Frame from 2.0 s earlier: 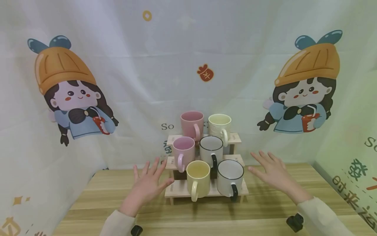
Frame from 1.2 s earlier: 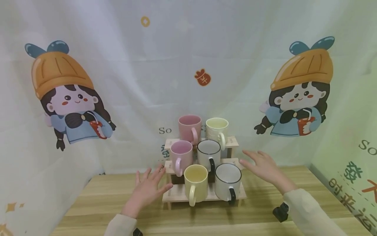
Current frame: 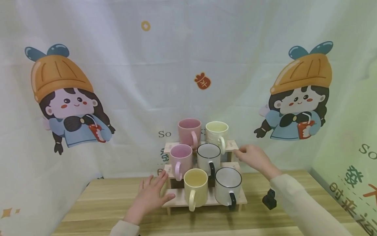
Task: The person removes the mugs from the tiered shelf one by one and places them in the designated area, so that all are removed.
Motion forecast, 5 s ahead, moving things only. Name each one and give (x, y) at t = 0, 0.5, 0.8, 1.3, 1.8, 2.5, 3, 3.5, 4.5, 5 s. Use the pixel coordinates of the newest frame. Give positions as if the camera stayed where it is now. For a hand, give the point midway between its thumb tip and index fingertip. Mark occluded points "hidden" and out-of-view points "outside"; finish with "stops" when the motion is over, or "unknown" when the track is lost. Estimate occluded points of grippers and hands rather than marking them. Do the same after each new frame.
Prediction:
cream textured mug: (217, 134) (217, 134) (217, 134) (217, 134) (217, 133) (219, 134) (224, 134) (237, 132) (255, 145) (254, 157)
right hand: (228, 153) (225, 146) (223, 140) (216, 138) (215, 141) (218, 140) (223, 139) (236, 138) (253, 150) (250, 160)

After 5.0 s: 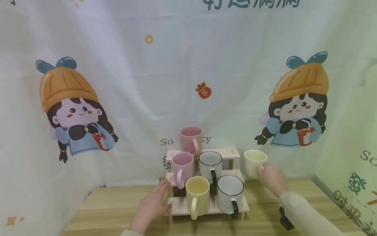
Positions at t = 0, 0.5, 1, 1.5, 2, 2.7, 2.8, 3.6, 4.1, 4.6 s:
cream textured mug: (255, 164) (252, 173) (250, 179) (249, 180) (247, 178) (246, 177) (247, 173) stops
right hand: (252, 167) (249, 173) (249, 177) (248, 179) (247, 181) (246, 181) (247, 179) (241, 170) (234, 162) (227, 158)

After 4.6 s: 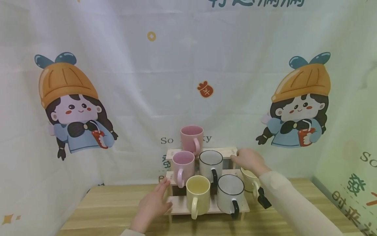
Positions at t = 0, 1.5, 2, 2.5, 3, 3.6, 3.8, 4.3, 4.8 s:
dusty pink mug: (191, 139) (191, 139) (191, 139) (192, 138) (191, 138) (193, 134) (196, 131) (204, 128) (213, 129)
right hand: (227, 157) (199, 142) (190, 144) (190, 143) (192, 143) (193, 138) (195, 135) (204, 133) (213, 134)

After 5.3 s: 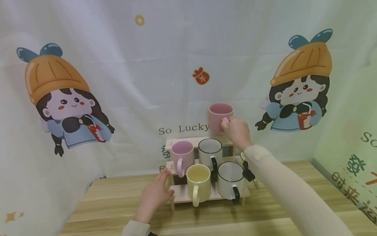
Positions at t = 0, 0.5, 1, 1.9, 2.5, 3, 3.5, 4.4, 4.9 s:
dusty pink mug: (220, 119) (229, 120) (241, 123) (263, 131) (274, 141) (276, 151) (275, 159) stops
right hand: (220, 124) (228, 125) (239, 127) (259, 136) (268, 144) (271, 153) (270, 159) (268, 163) (268, 162)

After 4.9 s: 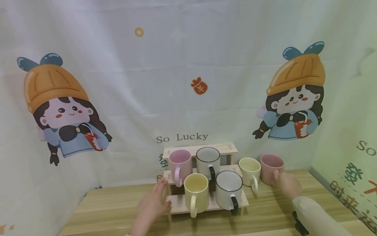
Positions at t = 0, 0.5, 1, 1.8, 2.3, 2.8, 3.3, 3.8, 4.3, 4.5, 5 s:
right hand: (266, 170) (268, 170) (265, 168) (247, 167) (239, 166) (231, 164) (215, 166) (206, 168) stops

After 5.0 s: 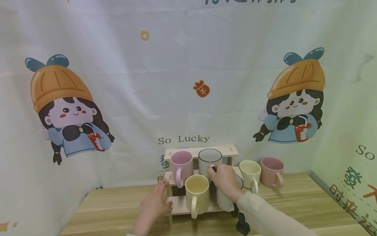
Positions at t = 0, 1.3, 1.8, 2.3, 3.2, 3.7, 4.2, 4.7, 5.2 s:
white mug with black rim and handle: (210, 163) (222, 153) (235, 152) (252, 157) (270, 172) (269, 178) (265, 186) (263, 188) (262, 188)
right hand: (207, 168) (219, 154) (232, 153) (249, 159) (264, 173) (264, 180) (259, 187) (256, 189) (252, 191)

